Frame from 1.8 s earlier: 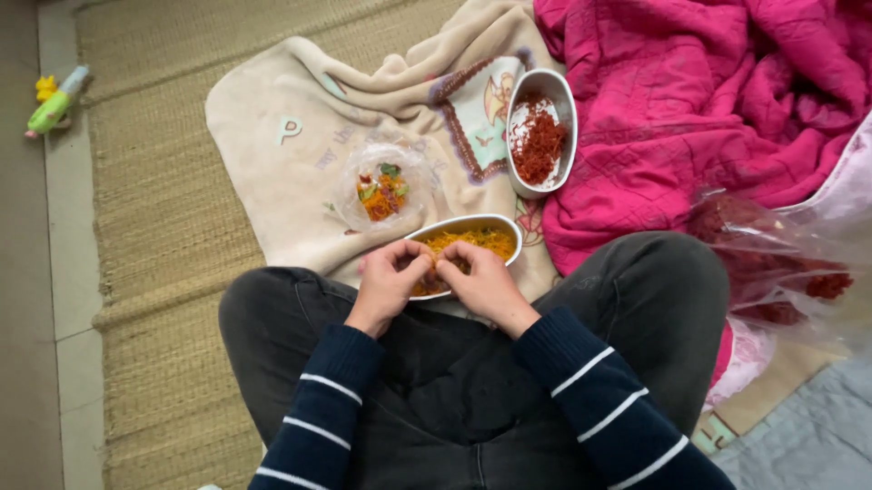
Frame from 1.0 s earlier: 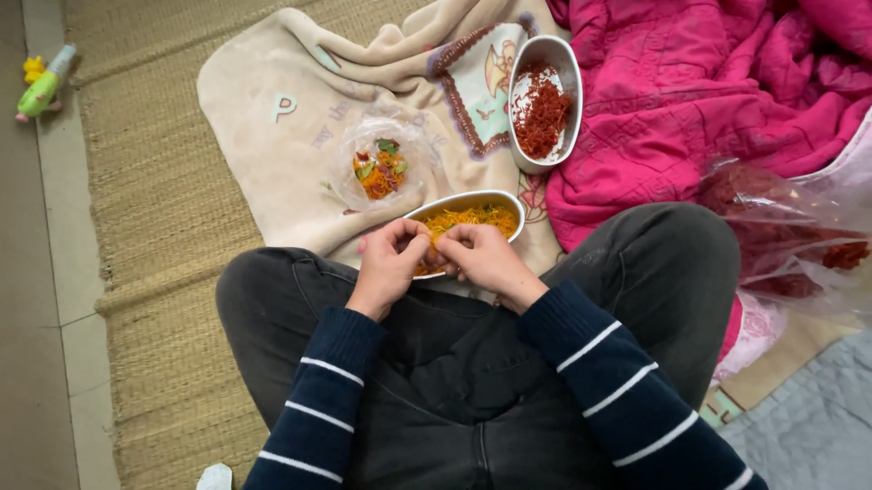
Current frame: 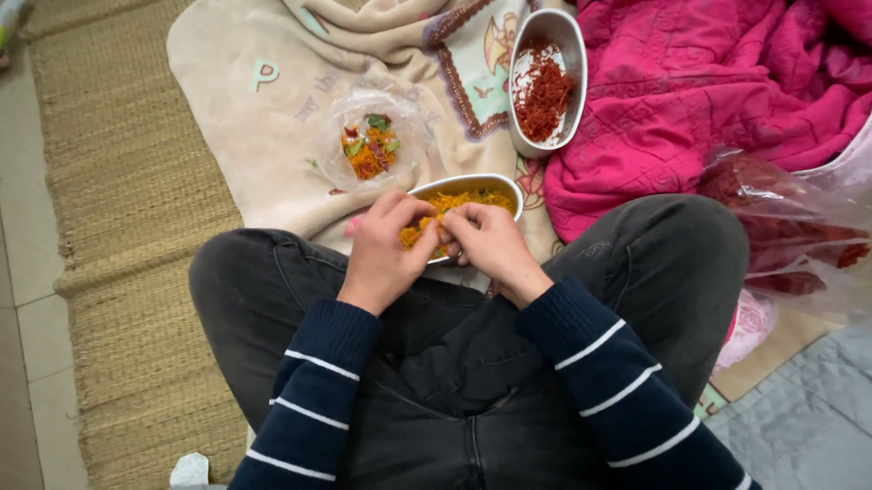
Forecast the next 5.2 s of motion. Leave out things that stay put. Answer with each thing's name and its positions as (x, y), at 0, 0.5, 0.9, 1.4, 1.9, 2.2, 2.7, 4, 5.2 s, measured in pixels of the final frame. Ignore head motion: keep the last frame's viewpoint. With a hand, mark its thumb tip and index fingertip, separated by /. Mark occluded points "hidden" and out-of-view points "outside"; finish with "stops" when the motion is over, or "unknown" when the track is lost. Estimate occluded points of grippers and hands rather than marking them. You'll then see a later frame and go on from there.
left hand: (435, 224)/(434, 215) (431, 227)/(430, 213) (415, 222)/(423, 212) (432, 226)/(427, 215) (428, 227)/(425, 224) (430, 228)/(425, 225) (424, 220)/(423, 217) (420, 216)/(425, 216) (432, 228)/(427, 228)

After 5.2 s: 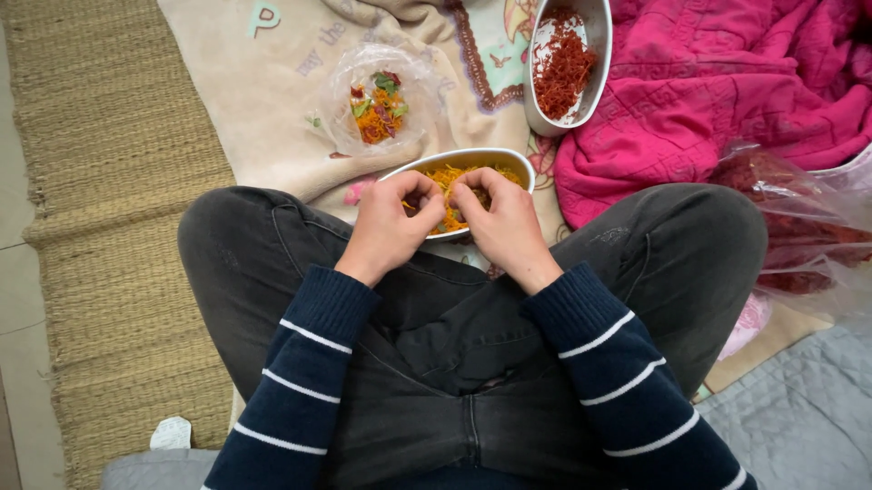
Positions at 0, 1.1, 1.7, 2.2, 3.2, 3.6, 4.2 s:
right hand: (458, 189)/(454, 190) (458, 194)/(455, 195) (451, 206)/(452, 207) (449, 203)/(448, 203) (451, 197)/(451, 201) (456, 193)/(445, 204) (489, 170)/(470, 163)

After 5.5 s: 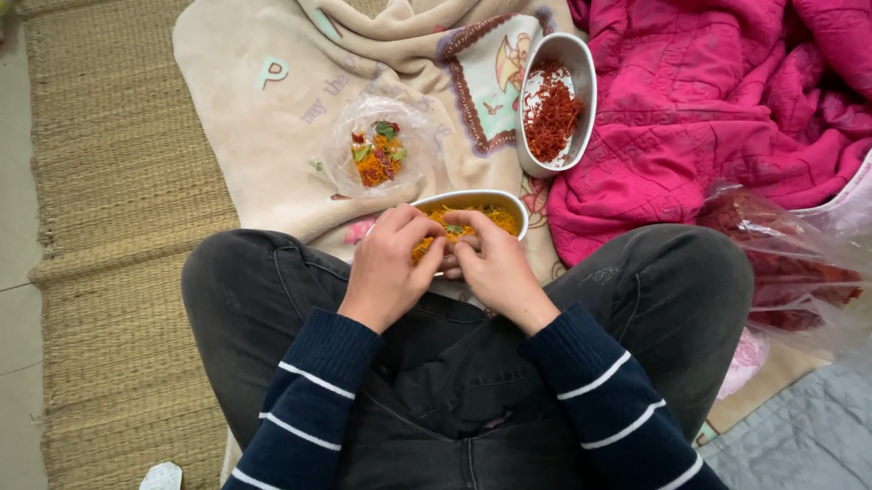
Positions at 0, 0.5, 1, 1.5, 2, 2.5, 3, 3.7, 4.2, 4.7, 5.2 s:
left hand: (442, 242)/(441, 239) (435, 241)/(431, 235) (442, 240)/(438, 239) (444, 236)/(437, 232) (440, 237)/(434, 236) (441, 241)/(439, 237) (424, 231)/(422, 226) (422, 236)/(414, 235) (412, 231)/(420, 226) (415, 231)/(416, 236) (420, 228)/(420, 230)
right hand: (459, 248)/(445, 216) (463, 241)/(454, 207) (450, 236)/(445, 231) (445, 233)/(446, 232) (445, 241)/(443, 237) (447, 237)/(448, 234) (464, 219)/(459, 216) (470, 220)/(481, 222) (476, 223)/(476, 221) (479, 215)/(473, 231) (460, 232)/(483, 250)

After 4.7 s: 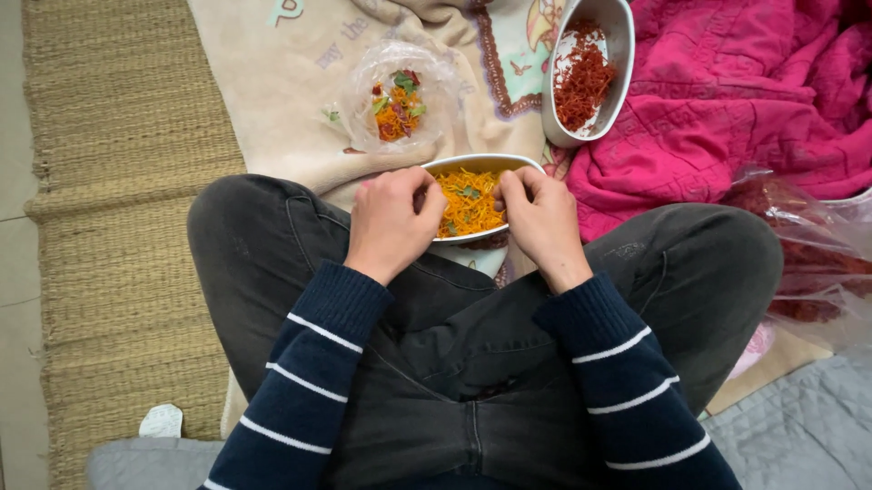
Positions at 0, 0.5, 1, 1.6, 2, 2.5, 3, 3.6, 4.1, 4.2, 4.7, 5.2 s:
green herb leaf: (403, 82) (403, 82) (403, 82) hidden hidden hidden (487, 209) (471, 205) (473, 205) (472, 205) (469, 206) (479, 208)
left hand: (433, 192)/(433, 196) (439, 188)/(437, 191) (393, 115)/(377, 58) (391, 54)/(392, 21) (396, 63)/(397, 36) (404, 80)/(400, 52) (468, 199)/(477, 162) (468, 222)/(489, 177) (465, 213)/(474, 203) (464, 213)/(473, 202) (460, 208)/(458, 207) (467, 202)/(462, 205)
right hand: (500, 180)/(492, 196) (478, 196)/(500, 218) (471, 169)/(473, 131) (433, 107)/(413, 89) (432, 93)/(428, 103) (445, 111)/(443, 107) (490, 202)/(490, 184) (472, 215)/(481, 185) (480, 213)/(476, 179) (479, 213)/(474, 176) (475, 208)/(474, 212) (479, 208)/(476, 214)

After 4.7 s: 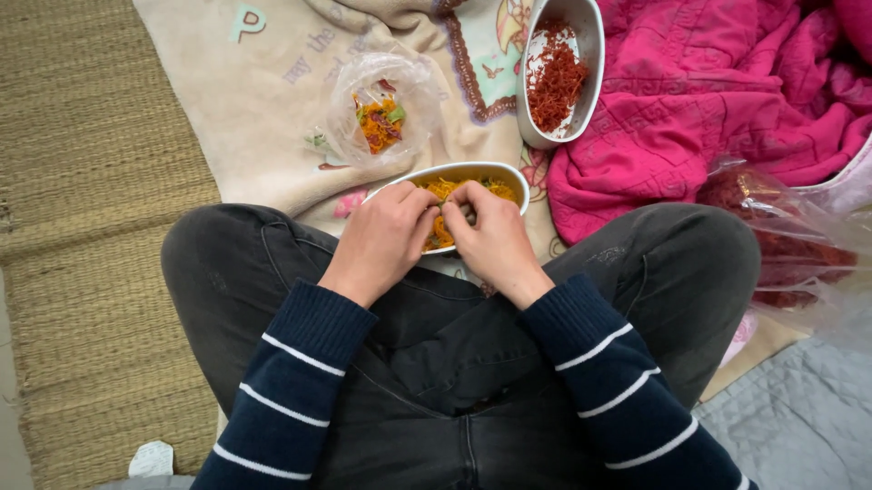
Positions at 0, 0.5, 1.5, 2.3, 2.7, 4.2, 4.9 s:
left hand: (433, 209)/(431, 208) (439, 203)/(434, 206) (434, 213)/(431, 206) (434, 213)/(432, 214) (420, 204)/(419, 203) (433, 203)/(430, 203) (437, 202)/(432, 187)

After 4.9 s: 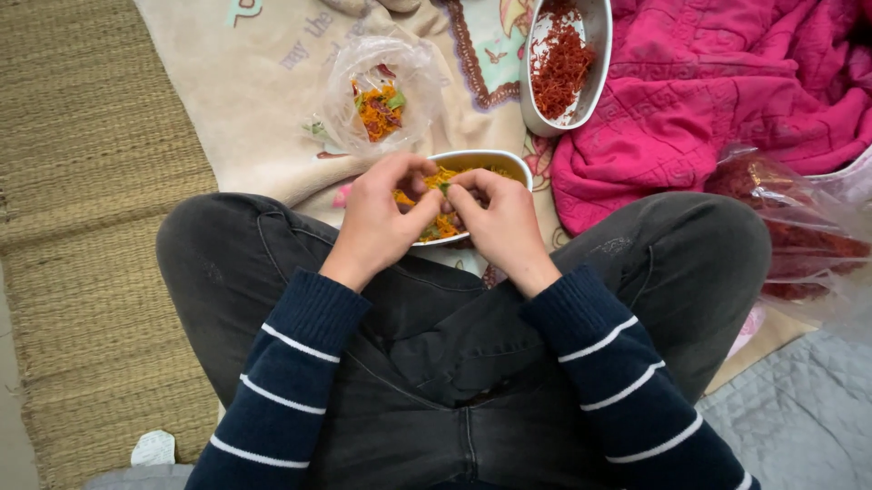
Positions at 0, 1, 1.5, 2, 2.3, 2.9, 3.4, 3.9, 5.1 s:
green herb leaf: (444, 188) (477, 163) (471, 172) hidden hidden hidden hidden hidden hidden
left hand: (438, 193)/(434, 177) (396, 204)/(397, 203) (389, 206)/(391, 189) (441, 196)/(444, 185) (440, 195)/(436, 192) (438, 196)/(432, 189) (436, 198)/(430, 202) (419, 180)/(426, 186) (432, 192)/(434, 189)
right hand: (452, 192)/(447, 190) (486, 170)/(482, 169) (480, 180)/(474, 177) (453, 196)/(450, 195) (451, 198)/(445, 200) (457, 188)/(454, 186) (443, 194)/(446, 193) (459, 186)/(451, 190) (462, 184)/(455, 191)

